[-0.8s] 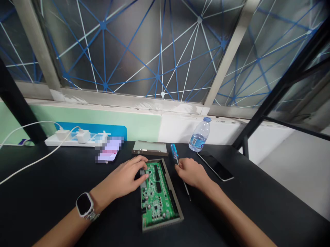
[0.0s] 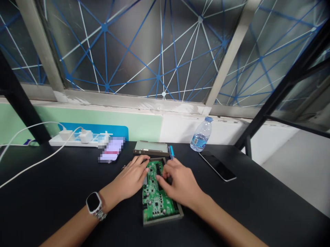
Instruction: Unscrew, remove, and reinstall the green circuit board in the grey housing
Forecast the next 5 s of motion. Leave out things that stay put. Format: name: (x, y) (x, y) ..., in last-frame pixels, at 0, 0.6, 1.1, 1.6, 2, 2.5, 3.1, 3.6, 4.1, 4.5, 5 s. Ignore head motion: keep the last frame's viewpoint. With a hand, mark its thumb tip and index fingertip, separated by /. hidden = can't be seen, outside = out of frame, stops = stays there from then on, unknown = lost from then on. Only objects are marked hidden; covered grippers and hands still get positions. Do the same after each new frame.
green circuit board: (158, 191) (158, 191) (155, 192) (152, 193) (140, 194) (138, 188) (143, 178) (150, 173) (151, 168) (157, 159) (163, 158)
left hand: (148, 169)/(152, 163) (148, 165)/(153, 164) (144, 157)/(148, 155) unknown
right hand: (160, 175)/(167, 179) (159, 181)/(163, 183) (157, 180)/(160, 184) (153, 181)/(156, 183) (144, 181)/(148, 186) (142, 179)/(147, 184) (148, 170)/(152, 174) (154, 165)/(156, 171) (155, 180)/(164, 180) (169, 164)/(172, 170) (182, 159)/(174, 184)

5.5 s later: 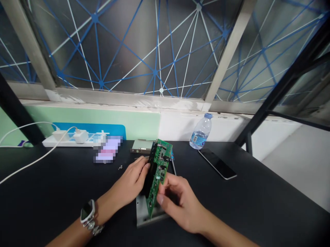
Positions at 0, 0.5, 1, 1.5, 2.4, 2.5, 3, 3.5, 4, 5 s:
green circuit board: (157, 176) (152, 164) (152, 177) (157, 173) (156, 163) (155, 160) (154, 170) (160, 174) (155, 170) (145, 170)
left hand: (150, 165)/(152, 170) (142, 155)/(136, 164) (150, 169)/(146, 175) (156, 172)/(153, 155) (140, 151)/(139, 159) (140, 150)/(138, 158) (135, 147)/(140, 153) (150, 169)/(154, 152) (146, 158)/(152, 150) (144, 158)/(150, 152)
right hand: (156, 197)/(165, 200) (163, 169)/(163, 174) (157, 182)/(160, 186) (159, 179)/(158, 180) (168, 166)/(173, 178) (168, 167)/(168, 175) (170, 167)/(166, 152) (163, 173)/(164, 153) (165, 173)/(167, 149) (151, 216)/(151, 168)

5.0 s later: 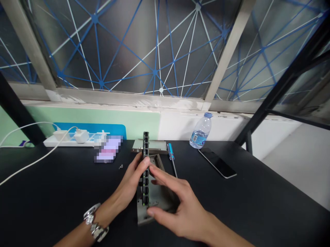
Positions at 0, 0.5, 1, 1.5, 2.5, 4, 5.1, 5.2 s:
green circuit board: (146, 169) (146, 167) (147, 168) (145, 168) (146, 171) (150, 172) (153, 179) (157, 171)
left hand: (145, 157)/(150, 151) (150, 159)/(151, 152) (150, 158)/(152, 152) (150, 158)/(150, 149) (152, 159)/(152, 149) (132, 149)/(151, 156) (148, 160)/(151, 152) (149, 163)/(156, 153)
right hand: (152, 213)/(152, 167) (159, 205)/(157, 199) (155, 212)/(154, 214) (153, 212)/(151, 215) (150, 218)/(150, 217) (162, 195)/(163, 155) (165, 199)/(162, 156) (175, 187)/(168, 149)

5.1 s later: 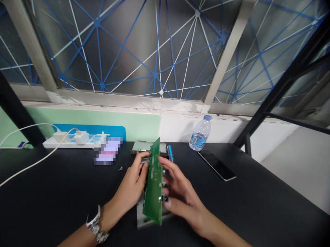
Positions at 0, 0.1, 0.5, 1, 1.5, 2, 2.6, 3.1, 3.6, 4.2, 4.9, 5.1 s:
green circuit board: (154, 182) (157, 174) (161, 154) (158, 172) (159, 178) (153, 177) (155, 179) (158, 179) (157, 169) (157, 165) (158, 172) (159, 173)
left hand: (148, 163)/(151, 154) (150, 166)/(157, 156) (147, 166)/(150, 165) (145, 161)/(143, 172) (152, 165)/(152, 176) (143, 159)/(146, 156) (149, 164)/(158, 163) (153, 165)/(151, 172) (144, 157)/(139, 154) (142, 154)/(140, 164) (140, 153)/(141, 164) (145, 160)/(144, 168)
right hand: (165, 202)/(162, 159) (175, 190)/(168, 152) (178, 178)/(169, 157) (161, 185)/(169, 184) (158, 192)/(165, 184) (167, 169)/(167, 165) (159, 187)/(163, 188) (165, 174)/(163, 187) (166, 173)/(159, 172) (169, 168)/(170, 175) (178, 173)/(170, 154) (172, 172)/(168, 156)

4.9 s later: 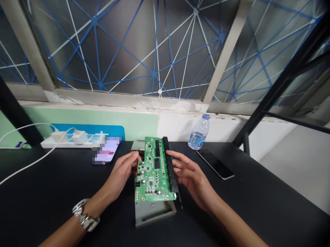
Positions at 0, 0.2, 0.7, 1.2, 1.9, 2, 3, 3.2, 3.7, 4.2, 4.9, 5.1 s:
green circuit board: (156, 171) (157, 172) (161, 178) (157, 176) (153, 171) (152, 171) (151, 170) (151, 168) (154, 159) (153, 169) (148, 170) (151, 172)
left hand: (138, 152)/(139, 163) (143, 159)/(142, 167) (161, 182)/(160, 158) (155, 178)/(153, 151) (151, 171)/(150, 148) (150, 171)/(150, 149) (152, 170)/(147, 148) (153, 170)/(148, 148) (139, 154)/(141, 142) (144, 162)/(150, 151) (144, 160)/(150, 150) (148, 163)/(151, 150)
right hand: (175, 172)/(168, 152) (169, 171)/(166, 154) (162, 175)/(164, 160) (159, 177)/(159, 161) (161, 203)/(160, 160) (162, 205)/(160, 160) (158, 197)/(156, 165) (153, 204)/(155, 167) (167, 171)/(158, 162) (161, 177)/(150, 166) (157, 188)/(155, 159) (157, 193)/(156, 160)

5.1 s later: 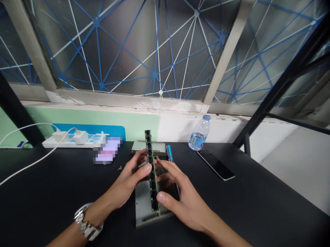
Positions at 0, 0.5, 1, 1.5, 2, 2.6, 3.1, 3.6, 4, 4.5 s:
green circuit board: (152, 172) (154, 176) (155, 174) (154, 166) (157, 171) (157, 179) (156, 172) (156, 164) (152, 173) (149, 172)
left hand: (149, 163)/(152, 150) (150, 169)/(153, 153) (152, 169)/(153, 152) (141, 162)/(147, 148) (149, 173)/(154, 152) (155, 181)/(157, 154) (151, 167)/(151, 150) (141, 159)/(147, 146) stops
right hand: (157, 194)/(157, 160) (154, 203)/(156, 161) (154, 208)/(156, 164) (168, 172)/(165, 161) (164, 172)/(160, 161) (162, 198)/(158, 159) (164, 182)/(156, 165) (167, 169)/(160, 163) (160, 180)/(149, 172) (159, 182)/(154, 162)

